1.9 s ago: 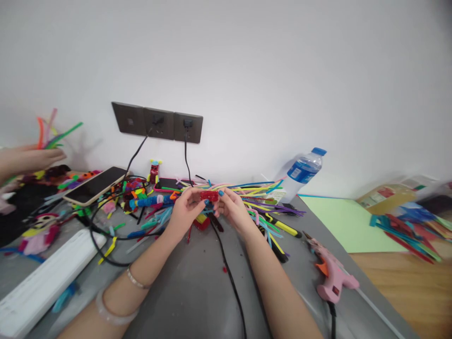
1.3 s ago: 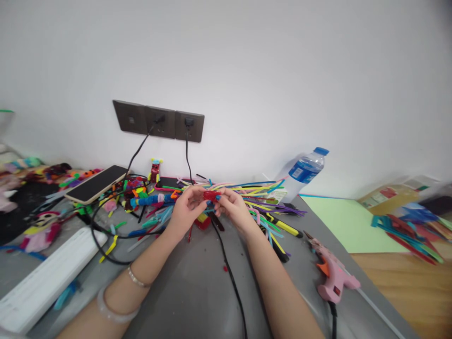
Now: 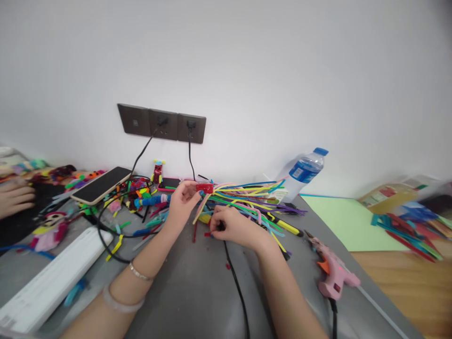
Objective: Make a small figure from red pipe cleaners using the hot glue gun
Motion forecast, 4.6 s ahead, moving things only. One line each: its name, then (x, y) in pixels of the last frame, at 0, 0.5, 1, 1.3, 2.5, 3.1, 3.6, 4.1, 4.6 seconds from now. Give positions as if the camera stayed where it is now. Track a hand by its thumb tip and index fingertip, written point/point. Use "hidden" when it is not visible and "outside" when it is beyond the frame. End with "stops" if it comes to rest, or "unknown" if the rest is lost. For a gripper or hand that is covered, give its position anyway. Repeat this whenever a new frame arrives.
red pipe cleaner figure body: (204, 188) (212, 197) (213, 197) (210, 195) (209, 192) (210, 195) (210, 194) stops
pink hot glue gun: (335, 269) (335, 269) (337, 270) (354, 276) (248, 197) (247, 200) (245, 200) (246, 200) (249, 198)
left hand: (203, 191)/(199, 186) (209, 197)/(205, 193) (211, 201)/(205, 194) (208, 197)/(206, 188) (208, 197)/(203, 190) (209, 200)/(204, 192) (209, 201)/(204, 192) (209, 199)/(203, 192) (207, 196)/(200, 190)
right hand: (216, 233)/(214, 236) (295, 235)/(297, 239) (319, 271)/(334, 297) (347, 281)/(344, 294) (248, 208)/(239, 218) (247, 210)/(237, 221) (246, 211)/(240, 224) (246, 210)/(243, 225) (249, 208)/(244, 222)

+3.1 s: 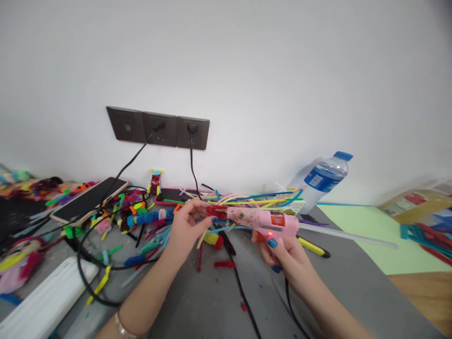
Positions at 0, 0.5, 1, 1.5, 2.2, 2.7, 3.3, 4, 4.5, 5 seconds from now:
pink hot glue gun: (267, 222) (265, 224) (267, 223) (270, 221) (271, 220) (271, 220) (271, 220) (288, 218) outside (423, 323)
left hand: (216, 219)/(209, 209) (216, 220)/(209, 209) (216, 217)/(207, 208) (213, 214)/(205, 206) (211, 210)/(203, 205) (210, 210)/(203, 204) (210, 209)/(203, 204) (211, 212)/(205, 205) stops
right hand: (267, 236)/(251, 244) (268, 238)/(256, 250) (267, 237)/(260, 251) (270, 234)/(260, 247) (271, 234)/(269, 253) (269, 235)/(273, 256) (269, 235)/(276, 257) (288, 236)/(287, 261) outside/(430, 273) (403, 315)/(406, 318)

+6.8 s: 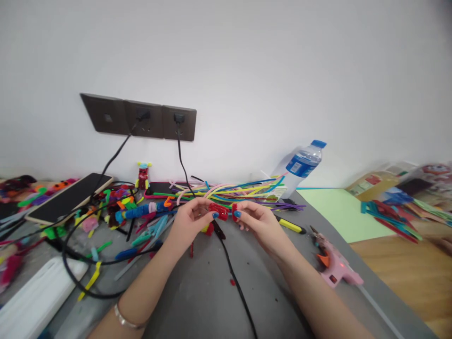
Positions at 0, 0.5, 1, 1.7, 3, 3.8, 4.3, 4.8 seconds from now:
red pipe cleaner figure body: (218, 211) (221, 216) (222, 218) (221, 219) (220, 216) (216, 216) (203, 204) (219, 222)
short red pipe cleaner piece: (234, 211) (230, 216) (228, 218) (226, 222) hidden hidden hidden hidden
left hand: (217, 214)/(213, 207) (220, 219)/(218, 211) (222, 220)/(218, 211) (225, 222)/(218, 215) (218, 211)/(213, 208) (215, 208)/(209, 204) (198, 196)/(194, 199) (216, 211)/(209, 216)
right hand: (234, 210)/(234, 212) (232, 215)/(233, 216) (231, 216)/(230, 218) (232, 217)/(229, 217) (237, 217)/(231, 209) (238, 219)/(232, 203) (243, 211)/(240, 198) (227, 237)/(225, 209)

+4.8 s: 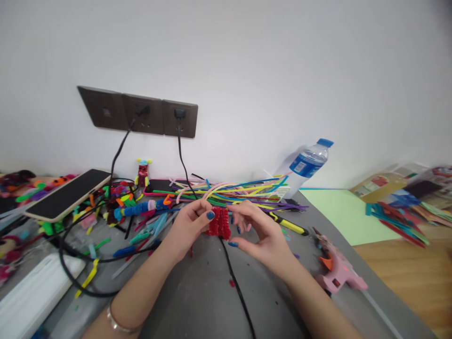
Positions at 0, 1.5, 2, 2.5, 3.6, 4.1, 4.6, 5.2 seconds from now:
red pipe cleaner figure body: (219, 222) (218, 221) (217, 222) (218, 223) (219, 224) (218, 223) (216, 223) (210, 219)
left hand: (217, 210)/(210, 215) (218, 211)/(210, 214) (219, 213)/(210, 215) (221, 215)/(210, 217) (223, 217)/(212, 218) (222, 218)/(211, 221) (223, 217)/(212, 208) (211, 211)/(206, 193)
right hand: (228, 238)/(226, 208) (226, 230)/(225, 213) (224, 232)/(223, 215) (223, 233)/(224, 217) (221, 235)/(223, 221) (221, 233)/(223, 220) (221, 232)/(222, 221) (229, 240)/(232, 205)

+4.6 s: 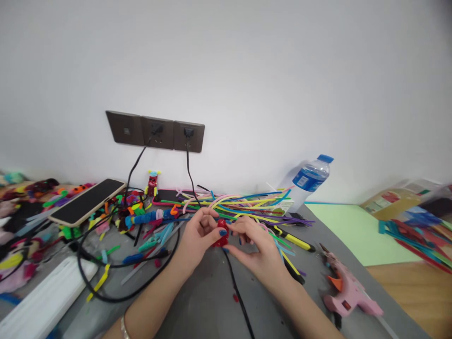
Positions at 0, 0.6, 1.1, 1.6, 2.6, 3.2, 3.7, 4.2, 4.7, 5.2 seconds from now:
red pipe cleaner figure body: (221, 234) (215, 229) (163, 192) (176, 204) (222, 236) (224, 235) (226, 228) (226, 225) (226, 225) (227, 231)
left hand: (228, 228)/(217, 219) (216, 221)/(211, 204) (161, 185)/(153, 186) (172, 200)/(180, 181) (224, 228)/(223, 219) (227, 226)/(219, 228) (226, 222)/(221, 222) (230, 228)/(224, 220) (230, 235)/(225, 222) (228, 240)/(227, 226)
right hand: (225, 243)/(226, 232) (232, 251)/(236, 216) (244, 242)/(241, 215) (241, 242)/(240, 216) (227, 250)/(228, 230) (227, 245)/(229, 230) (230, 237)/(229, 225) (231, 236)/(226, 224) (231, 234)/(229, 213) (232, 235)/(230, 226)

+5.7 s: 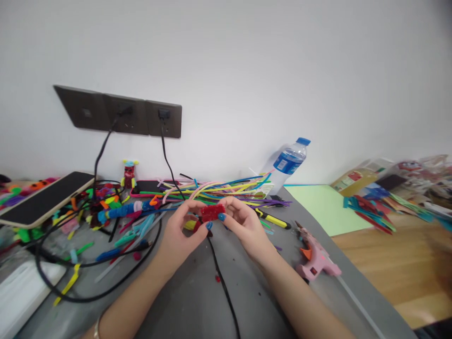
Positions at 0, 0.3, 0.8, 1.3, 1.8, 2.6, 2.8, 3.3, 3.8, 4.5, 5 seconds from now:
right hand: (218, 213)/(219, 209) (215, 217)/(218, 214) (215, 220)/(213, 206) (216, 224)/(214, 211) (216, 226)/(214, 215) (216, 226)/(217, 215) (217, 226)/(216, 216) (217, 226)/(214, 216) stops

